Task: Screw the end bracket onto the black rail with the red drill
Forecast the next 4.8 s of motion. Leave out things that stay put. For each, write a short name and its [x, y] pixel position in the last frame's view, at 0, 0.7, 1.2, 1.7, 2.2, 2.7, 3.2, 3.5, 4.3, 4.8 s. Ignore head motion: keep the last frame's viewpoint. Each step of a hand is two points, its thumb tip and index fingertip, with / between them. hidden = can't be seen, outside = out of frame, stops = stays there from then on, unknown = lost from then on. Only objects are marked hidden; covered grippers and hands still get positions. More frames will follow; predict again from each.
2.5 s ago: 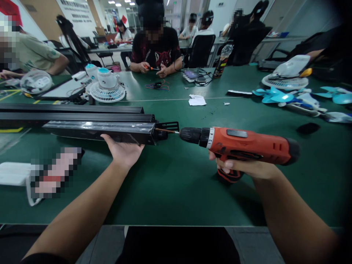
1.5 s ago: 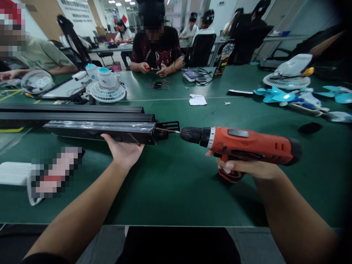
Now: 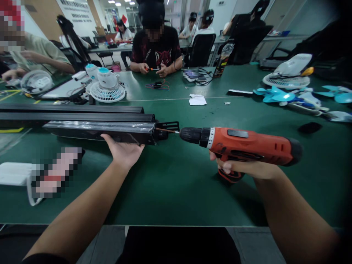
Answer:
right hand: [217, 163]/[212, 158] [217, 162]/[212, 157] [218, 163]/[213, 158] [219, 163]/[211, 156] [219, 162]/[211, 156] [217, 162]/[212, 156] [216, 161]/[212, 156] [221, 162]/[211, 156] [218, 160]/[212, 147] [219, 161]/[210, 131]

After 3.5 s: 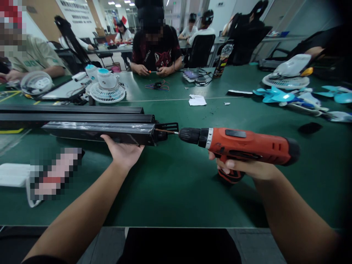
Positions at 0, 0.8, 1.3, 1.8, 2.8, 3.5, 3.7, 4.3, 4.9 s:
right hand: [220, 163]/[211, 156] [217, 161]/[211, 147] [219, 162]/[209, 131] [218, 162]/[211, 156] stops

